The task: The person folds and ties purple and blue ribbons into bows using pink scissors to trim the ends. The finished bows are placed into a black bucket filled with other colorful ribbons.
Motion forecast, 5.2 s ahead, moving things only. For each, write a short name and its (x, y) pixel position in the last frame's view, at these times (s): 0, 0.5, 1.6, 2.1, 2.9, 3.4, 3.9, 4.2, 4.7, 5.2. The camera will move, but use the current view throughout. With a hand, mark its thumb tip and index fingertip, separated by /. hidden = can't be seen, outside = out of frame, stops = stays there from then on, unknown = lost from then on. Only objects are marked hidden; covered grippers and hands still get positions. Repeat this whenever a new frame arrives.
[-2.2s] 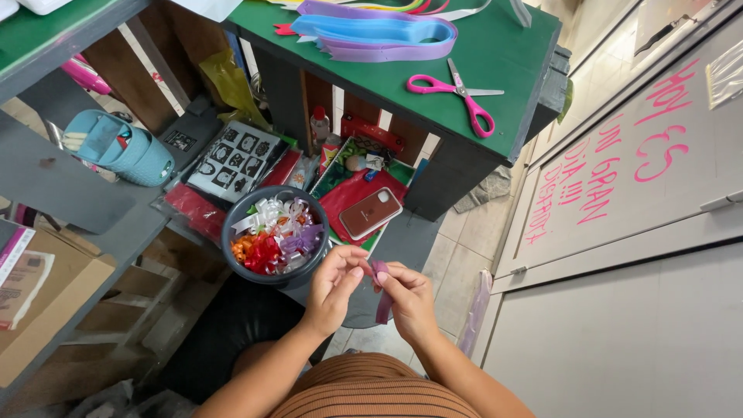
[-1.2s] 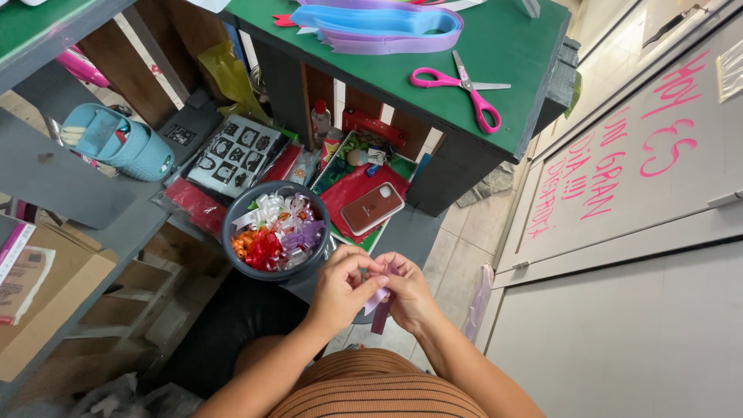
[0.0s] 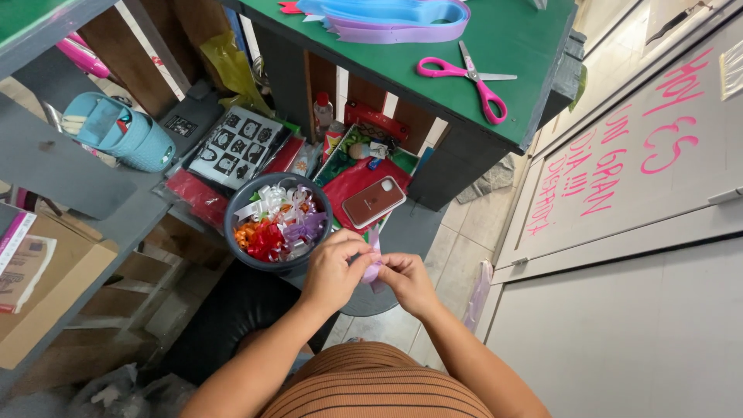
purple ribbon bow: (373, 265) (359, 292) (356, 284) (367, 277) (380, 282) (382, 272) (387, 270) (385, 268) (368, 261) (369, 273)
left hand: (375, 252)/(373, 252) (360, 187)/(360, 191) (375, 182)/(377, 187) (322, 160)/(324, 162) (383, 247)/(378, 235) (385, 261)/(377, 264) (392, 289)/(380, 291) (385, 287)/(367, 291) (377, 282)/(367, 289) (376, 284)/(371, 283)
right hand: (367, 268)/(364, 271) (353, 284)/(355, 290) (360, 300)/(355, 257) (376, 260)/(367, 262) (377, 274)/(379, 272) (390, 262)/(396, 264) (392, 259)/(397, 260) (393, 254)/(395, 258) (389, 252)/(390, 255) (373, 269)/(372, 270)

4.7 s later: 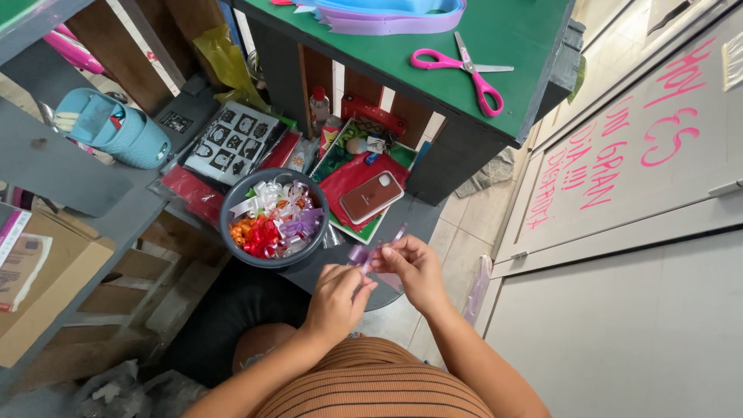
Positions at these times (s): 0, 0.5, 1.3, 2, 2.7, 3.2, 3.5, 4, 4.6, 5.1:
purple ribbon bow: (365, 260) (366, 272) (361, 309) (357, 298) (363, 294) (365, 297) (364, 303) (355, 291) (369, 280) (367, 261)
left hand: (373, 281)/(363, 288) (372, 283)/(367, 282) (363, 266)/(369, 276) (371, 273)/(343, 246) (365, 285)/(367, 269) (362, 286)/(368, 289) (365, 292)/(367, 291) (344, 257)/(353, 263) (281, 229)/(281, 264) (313, 264)/(311, 262)
right hand: (386, 251)/(386, 254) (370, 268)/(369, 268) (365, 289)/(366, 285) (369, 290)/(370, 289) (377, 273)/(375, 273) (372, 278)/(370, 282) (368, 278)/(369, 282) (371, 273)/(371, 275) (387, 266)/(386, 263) (407, 262)/(406, 260)

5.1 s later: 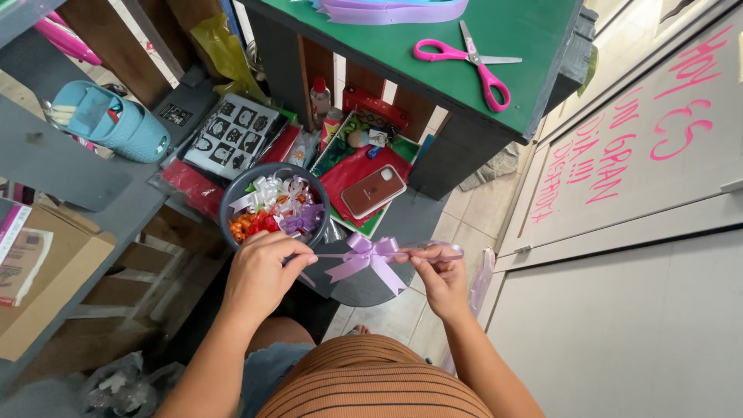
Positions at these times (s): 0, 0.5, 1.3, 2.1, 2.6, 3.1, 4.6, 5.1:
purple ribbon bow: (369, 257) (370, 254) (360, 269) (414, 298) (420, 297) (419, 292) (377, 291) (389, 310)
pink scissors: (472, 59) (472, 59) (472, 59) (472, 59) (470, 61) (365, 249) (347, 273) (267, 226)
left hand: (314, 259)/(312, 257) (310, 254)/(306, 255) (346, 267)/(343, 267) (401, 244)/(394, 233) (445, 62)/(427, 49) (352, 220)/(367, 214) (370, 271)/(367, 274) (275, 211)/(281, 218)
right hand: (410, 257)/(409, 255) (420, 251)/(419, 248) (429, 257)/(433, 249) (408, 285)/(406, 290) (420, 281)/(417, 282) (420, 272)/(419, 276) (371, 278)/(369, 278) (372, 292)/(376, 302)

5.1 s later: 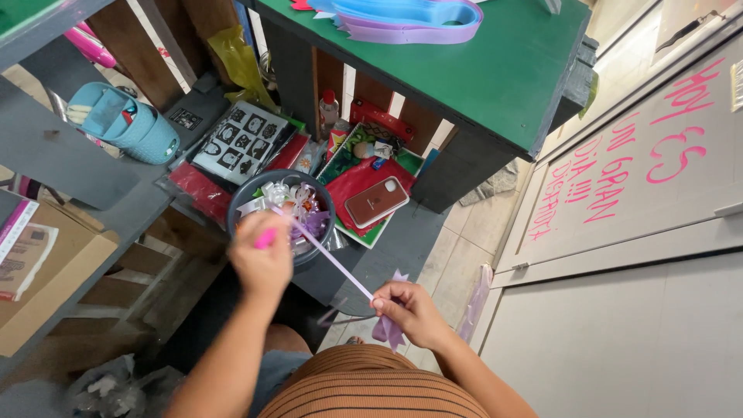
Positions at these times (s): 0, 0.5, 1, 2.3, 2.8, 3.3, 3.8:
purple ribbon bow: (390, 319) (396, 302) (388, 306) (396, 311) (387, 313) (380, 314) (377, 317)
pink scissors: (274, 232) (295, 256) (354, 299) (343, 306) (353, 302) (314, 259) (352, 289)
left hand: (282, 218)/(287, 225) (317, 253)/(319, 238) (363, 281)/(379, 279) (361, 315)/(358, 321) (371, 312)/(371, 318) (329, 266)/(331, 266) (368, 297)/(372, 288)
right hand: (373, 301)/(377, 311) (392, 283)/(388, 287) (376, 290)/(373, 300) (415, 257)/(405, 252) (369, 310)/(365, 299) (376, 302)/(375, 303) (372, 302)/(371, 302)

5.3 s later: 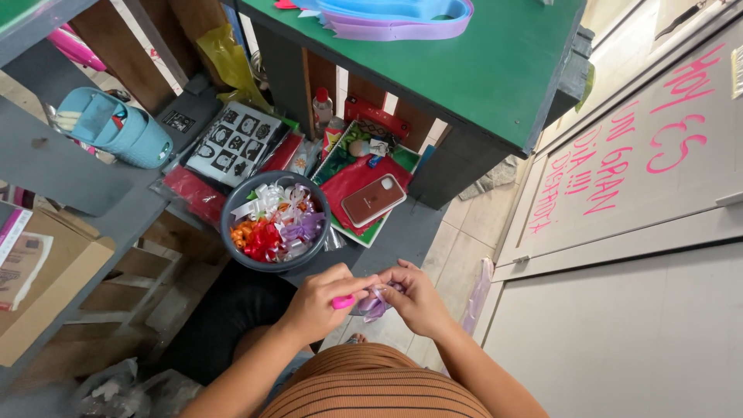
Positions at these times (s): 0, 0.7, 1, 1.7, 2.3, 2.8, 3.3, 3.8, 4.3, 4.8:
purple ribbon bow: (376, 301) (388, 322) (387, 290) (280, 230) (236, 211) (253, 223) (251, 216) stops
pink scissors: (351, 298) (156, 213) (124, 232) (157, 269) (170, 276) (168, 286) (190, 271) (208, 260) (211, 264) (309, 212)
left hand: (363, 292)/(374, 280) (160, 188)/(164, 183) (134, 206)/(137, 203) (175, 254)/(172, 249) (187, 266)/(185, 258) (185, 276)/(184, 270) (207, 260)/(207, 253) (222, 253)/(225, 246) (227, 254)/(229, 246) (312, 203)/(321, 197)
right hand: (374, 291)/(371, 293) (385, 307)/(386, 315) (389, 274)/(388, 279) (288, 202)/(282, 205) (255, 230)/(232, 217) (256, 248)/(251, 242) (254, 189)/(262, 194) (460, 9)/(454, 10) (449, 10)/(453, 3) unknown

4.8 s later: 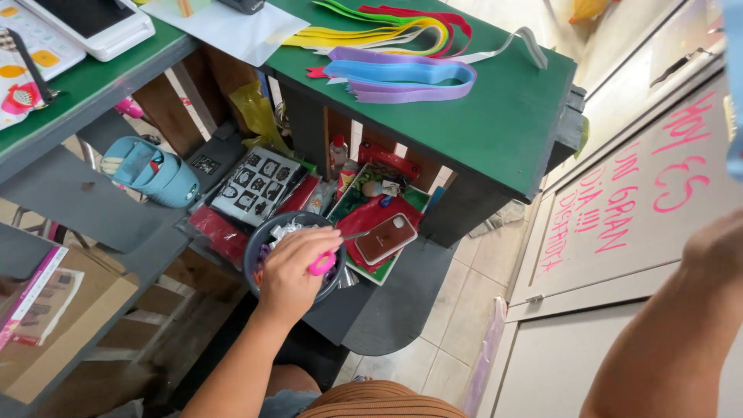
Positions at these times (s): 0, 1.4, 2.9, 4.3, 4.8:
pink scissors: (332, 253) (488, 138) stops
blue ribbon bow: hidden (396, 300) (392, 320) (366, 327) (378, 327)
left hand: (334, 245)/(343, 239) (404, 287)/(392, 294) (402, 310)/(395, 307) (294, 275)/(291, 282) (332, 315)/(329, 313)

